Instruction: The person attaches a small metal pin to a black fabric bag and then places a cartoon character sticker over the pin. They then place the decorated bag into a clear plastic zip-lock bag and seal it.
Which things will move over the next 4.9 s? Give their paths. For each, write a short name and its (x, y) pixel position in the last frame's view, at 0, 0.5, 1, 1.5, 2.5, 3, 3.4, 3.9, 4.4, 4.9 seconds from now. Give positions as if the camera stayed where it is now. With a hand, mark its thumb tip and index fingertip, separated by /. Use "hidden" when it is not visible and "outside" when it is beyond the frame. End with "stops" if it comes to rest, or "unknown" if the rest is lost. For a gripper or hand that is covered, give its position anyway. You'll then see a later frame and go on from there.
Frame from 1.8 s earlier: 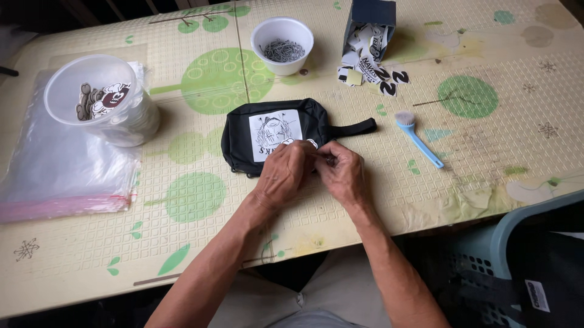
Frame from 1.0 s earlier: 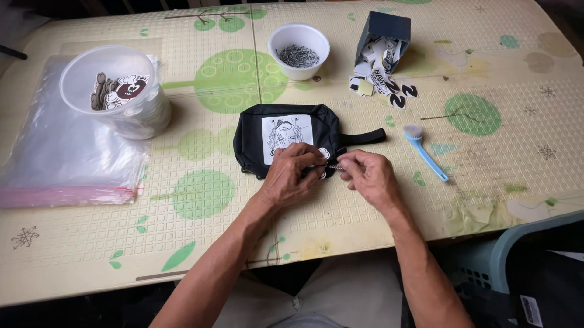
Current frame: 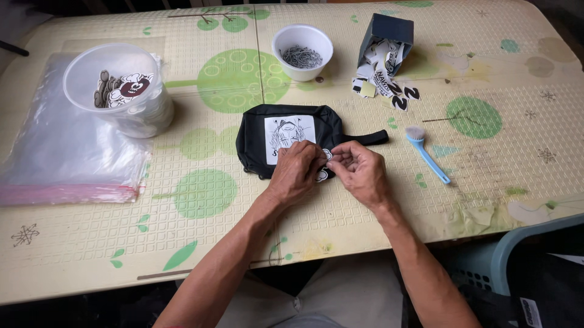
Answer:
small metal pin: (332, 159) (330, 157) (336, 166) (330, 162) (324, 158) (326, 159) (329, 163) (333, 166) (337, 172) (337, 167)
right hand: (331, 163)/(332, 154) (330, 162)/(330, 152) (346, 171)/(344, 161) (330, 167)/(330, 158) (330, 165)/(326, 154) (330, 165)/(327, 155) (331, 167)/(334, 155) (339, 165)/(337, 163) (346, 178)/(348, 182) (346, 169)/(344, 172)

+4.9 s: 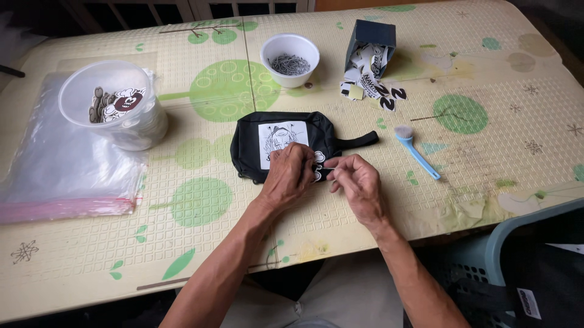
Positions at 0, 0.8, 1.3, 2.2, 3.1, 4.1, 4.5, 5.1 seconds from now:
left hand: (311, 164)/(309, 163) (325, 181)/(323, 165) (327, 175)/(327, 166) (322, 172)/(320, 169) (322, 171)/(317, 169) (320, 173)/(318, 169) (320, 175)/(319, 170) (321, 175)/(322, 174)
right hand: (336, 170)/(335, 172) (326, 164)/(325, 166) (329, 166)/(327, 167) (339, 169)/(336, 166) (325, 169)/(319, 173) (332, 172)/(329, 174) stops

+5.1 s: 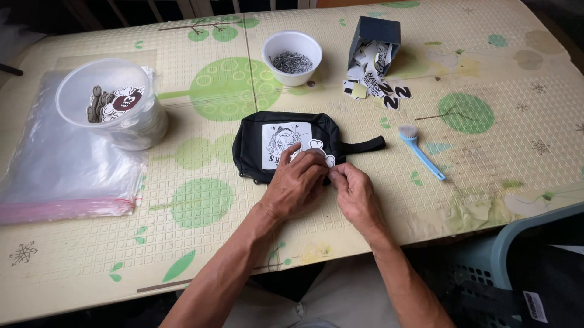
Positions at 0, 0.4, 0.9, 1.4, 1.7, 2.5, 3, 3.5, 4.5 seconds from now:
skull-and-crossbones cartoon tag: (317, 154) (316, 154) (315, 154) (316, 155) (317, 155) (315, 159) (310, 161) (308, 162) (307, 165)
left hand: (324, 176)/(325, 175) (323, 173)/(324, 174) (323, 172)/(322, 173) (324, 175)/(320, 166) (318, 168)/(316, 163) (312, 170)/(310, 163) (258, 133)/(251, 128) (240, 158)/(239, 145) (238, 134)/(225, 124)
right hand: (334, 172)/(328, 176) (335, 171)/(329, 176) (334, 171)/(328, 176) (335, 170)/(328, 176) (333, 172)/(329, 176) (327, 179)/(328, 184) (330, 163)/(343, 152) (317, 157)/(329, 146) (371, 68)/(374, 62)

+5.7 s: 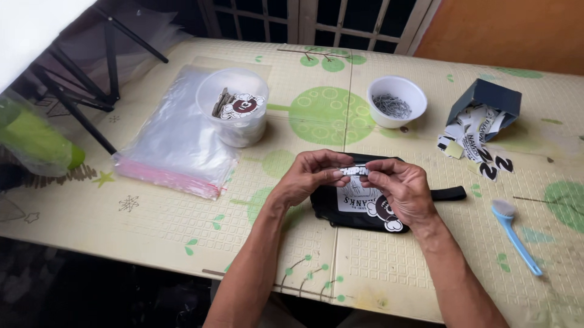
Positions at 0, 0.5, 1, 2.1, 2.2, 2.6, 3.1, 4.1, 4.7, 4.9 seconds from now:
CHIPIND logo sticker: (354, 170) (357, 174) (356, 173) (358, 176) (358, 176) (358, 182) (356, 178) (355, 172) (356, 178) (355, 181)
left hand: (342, 175)/(348, 158) (343, 178)/(348, 164) (347, 178)/(348, 163) (349, 181)/(351, 164) (347, 179)/(350, 165) (344, 180)/(350, 175) (345, 182)/(349, 176) (348, 166)/(346, 156) (339, 180)/(346, 168) (339, 179)/(347, 171)
right hand: (371, 176)/(369, 167) (372, 179)/(372, 167) (367, 180)/(370, 168) (370, 179)/(367, 170) (371, 179)/(369, 170) (364, 187)/(367, 180) (364, 182)/(359, 173) (365, 177)/(365, 170) (368, 182)/(368, 177) (366, 185)/(368, 181)

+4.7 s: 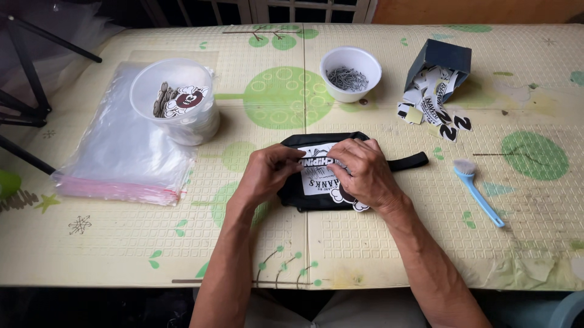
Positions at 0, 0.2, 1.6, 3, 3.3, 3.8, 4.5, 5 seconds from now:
left hand: (300, 165)/(305, 152) (300, 164)/(307, 155) (297, 167)/(307, 144) (306, 167)/(306, 164) (307, 164)/(304, 163) (301, 160)/(302, 158) (299, 156)/(301, 154) (303, 171)/(300, 165)
right hand: (329, 163)/(328, 158) (327, 166)/(329, 162) (340, 178)/(352, 159) (329, 164)/(329, 162) (326, 159)/(328, 156) (324, 163)/(318, 159) (322, 160)/(320, 154) (330, 169)/(329, 156)

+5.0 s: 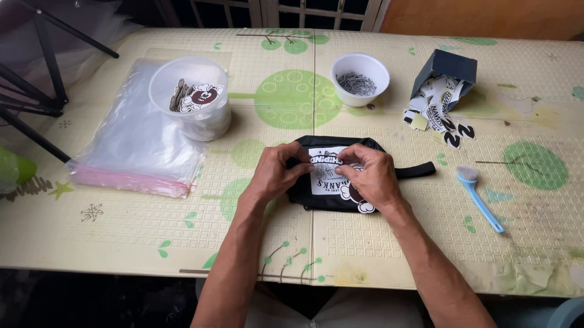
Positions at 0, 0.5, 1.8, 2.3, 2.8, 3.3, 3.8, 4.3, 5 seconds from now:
CHIPIND logo sticker: (326, 159) (328, 166) (331, 195) stops
clear zip-lock bag: (145, 128) (145, 128) (142, 136) (143, 136) (129, 101) (141, 168) (161, 228) (207, 231) (249, 209)
left hand: (312, 169)/(309, 163) (312, 173)/(311, 153) (114, 130)/(102, 131) (96, 135)/(95, 131) (64, 106)/(59, 108) (99, 188)/(96, 175) (178, 257)/(179, 227) (198, 235)/(190, 216) (260, 166)/(242, 154)
right hand: (338, 168)/(337, 156) (342, 174)/(338, 152) (397, 191)/(404, 184) (394, 194)/(403, 185) (396, 193)/(403, 182) (401, 198)/(407, 186) (417, 199)/(438, 189) (268, 246)/(267, 249) (300, 233)/(291, 234)

